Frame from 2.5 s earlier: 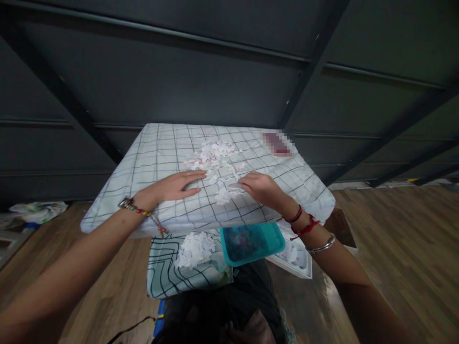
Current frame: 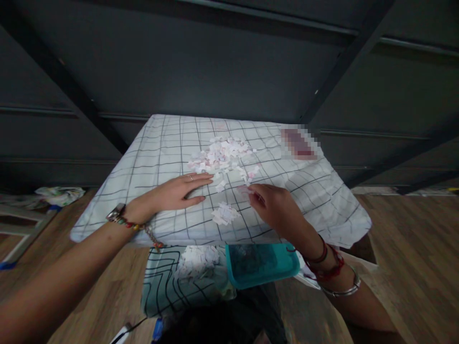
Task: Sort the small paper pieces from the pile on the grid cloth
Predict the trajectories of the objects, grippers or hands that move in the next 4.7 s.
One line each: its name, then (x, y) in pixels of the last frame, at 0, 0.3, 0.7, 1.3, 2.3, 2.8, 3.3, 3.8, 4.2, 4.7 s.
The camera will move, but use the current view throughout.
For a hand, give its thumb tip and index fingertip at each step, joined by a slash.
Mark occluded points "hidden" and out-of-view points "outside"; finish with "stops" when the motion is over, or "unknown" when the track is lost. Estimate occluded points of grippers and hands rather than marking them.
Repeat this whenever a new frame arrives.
small clear plastic scraper: (245, 189) (231, 202) (217, 209) (202, 228) (240, 183) (233, 187) (240, 192) (261, 225) (273, 234) (245, 184)
small bunch of white paper pieces: (224, 214) (221, 217) (214, 224) hidden hidden hidden hidden hidden hidden hidden
left hand: (203, 199)/(215, 183) (203, 198)/(213, 183) (192, 207)/(203, 187) (182, 212)/(193, 190) (209, 200)/(219, 172) (208, 202)/(218, 173) unknown
right hand: (250, 197)/(245, 196) (237, 207)/(233, 204) (226, 213)/(223, 214) (212, 231)/(212, 230) (250, 184)/(247, 186) (243, 189)/(241, 192) (249, 197)/(247, 200) (277, 223)/(266, 226) (288, 236)/(277, 237) (254, 187)/(250, 185)

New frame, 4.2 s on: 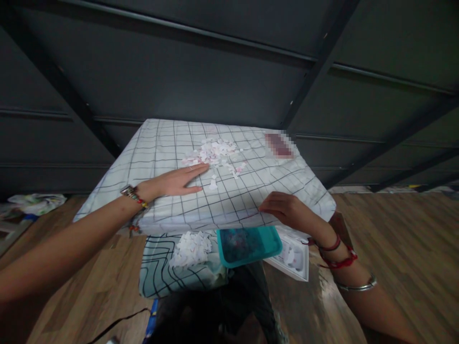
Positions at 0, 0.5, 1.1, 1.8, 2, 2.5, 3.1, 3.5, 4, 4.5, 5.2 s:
small clear plastic scraper: (255, 211) (232, 174) (218, 174) (217, 166) (215, 167) (215, 176) (211, 175) (223, 180) (226, 175) (236, 173) (231, 179)
right hand: (266, 211)/(258, 214) (240, 176)/(237, 175) (225, 174)/(224, 177) (223, 166)/(221, 169) (223, 166)/(221, 170) (220, 173)/(221, 178) (217, 172)/(217, 177) (230, 178)/(229, 181) (233, 180)/(230, 182) (243, 174)/(242, 178) (239, 181)/(237, 183)

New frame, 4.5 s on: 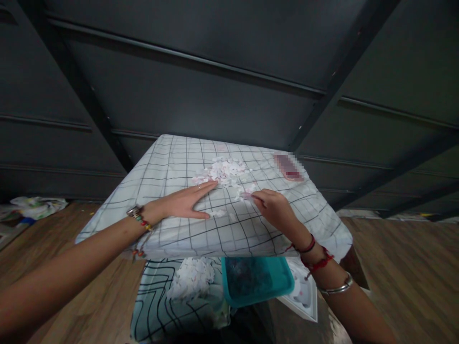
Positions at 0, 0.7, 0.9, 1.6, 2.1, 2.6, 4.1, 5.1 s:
small clear plastic scraper: (248, 196) (243, 202) (249, 205) (245, 202) (249, 216) (251, 225) (239, 213) (238, 194)
left hand: (208, 218)/(219, 184) (209, 217)/(219, 184) (209, 217)/(220, 184) (209, 218)/(219, 185) (209, 217)/(219, 185) (209, 217)/(219, 185) (210, 210)/(219, 185) (209, 205)/(219, 184)
right hand: (255, 198)/(254, 201) (251, 205)/(248, 206) (256, 208)/(254, 211) (255, 204)/(253, 208) (260, 218)/(256, 223) (261, 228)/(256, 230) (249, 215)/(246, 216) (245, 198)/(242, 199)

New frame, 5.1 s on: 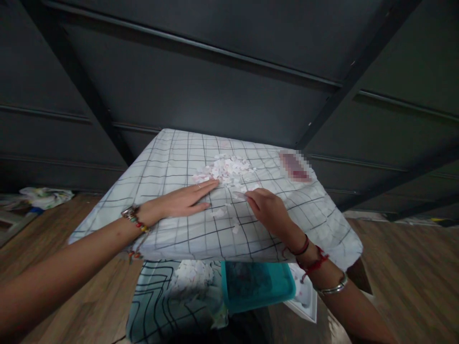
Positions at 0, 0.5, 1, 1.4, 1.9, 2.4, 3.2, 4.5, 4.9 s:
small clear plastic scraper: (241, 196) (221, 209) (216, 224) (240, 216) (194, 247) (248, 205) (262, 194) (268, 202) (262, 206)
few white paper scraps: (219, 212) (218, 215) (211, 229) hidden hidden hidden hidden hidden hidden
left hand: (209, 206)/(220, 185) (207, 203)/(219, 185) (197, 213)/(209, 190) (196, 212)/(208, 189) (194, 209)/(206, 188) (196, 211)/(208, 190) (236, 230)/(251, 221) (238, 228)/(250, 221) (236, 234)/(250, 231)
right hand: (248, 200)/(245, 201) (231, 214)/(227, 214) (226, 222)/(222, 224) (246, 222)/(247, 226) (203, 253)/(198, 251) (256, 214)/(251, 211) (270, 195)/(266, 198) (277, 199)/(272, 201) (269, 204)/(264, 205)

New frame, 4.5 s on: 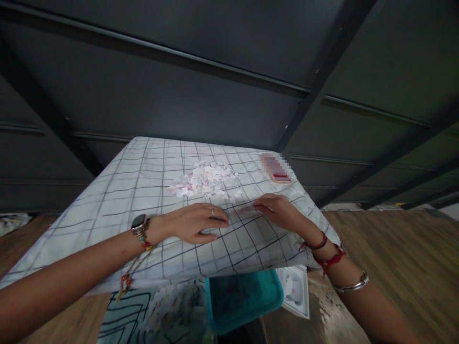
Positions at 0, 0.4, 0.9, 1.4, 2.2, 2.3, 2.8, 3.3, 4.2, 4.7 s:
small clear plastic scraper: (248, 208) (242, 213) (244, 193) (241, 203) (251, 201) (252, 201) (250, 186) (253, 193) (239, 208) (242, 221)
left hand: (218, 240)/(230, 231) (215, 248)/(230, 242) (215, 248)/(228, 242) (215, 247)/(228, 240) (214, 247)/(228, 238) (214, 247)/(228, 238) (214, 247)/(227, 238) (214, 247)/(228, 238) (212, 245)/(221, 240) (213, 241)/(218, 237)
right hand: (257, 205)/(252, 207) (249, 211)/(245, 212) (252, 194)/(250, 198) (249, 201)/(246, 204) (261, 203)/(257, 205) (261, 203)/(257, 205) (257, 188)/(254, 190) (261, 194)/(258, 196) (247, 214)/(242, 214) (251, 222)/(245, 224)

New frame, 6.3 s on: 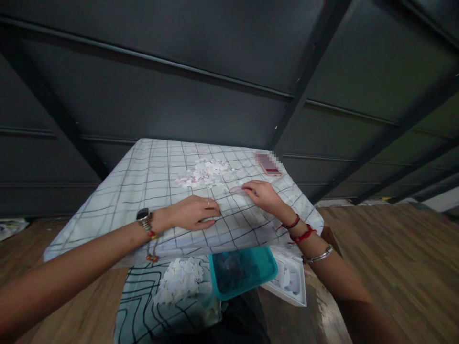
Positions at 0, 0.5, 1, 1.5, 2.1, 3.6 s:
small clear plastic scraper: (237, 189) (232, 185) (239, 180) (236, 179) (232, 183) (236, 181)
left hand: (214, 221)/(220, 219) (218, 219)/(217, 219) (219, 215)/(219, 218) (219, 214)/(218, 216) (219, 213)/(219, 215) (219, 220)/(220, 221)
right hand: (245, 191)/(242, 192) (238, 183)/(236, 187) (246, 180)/(244, 182) (244, 179)/(241, 181) (240, 184)/(238, 186) (243, 182)/(242, 184)

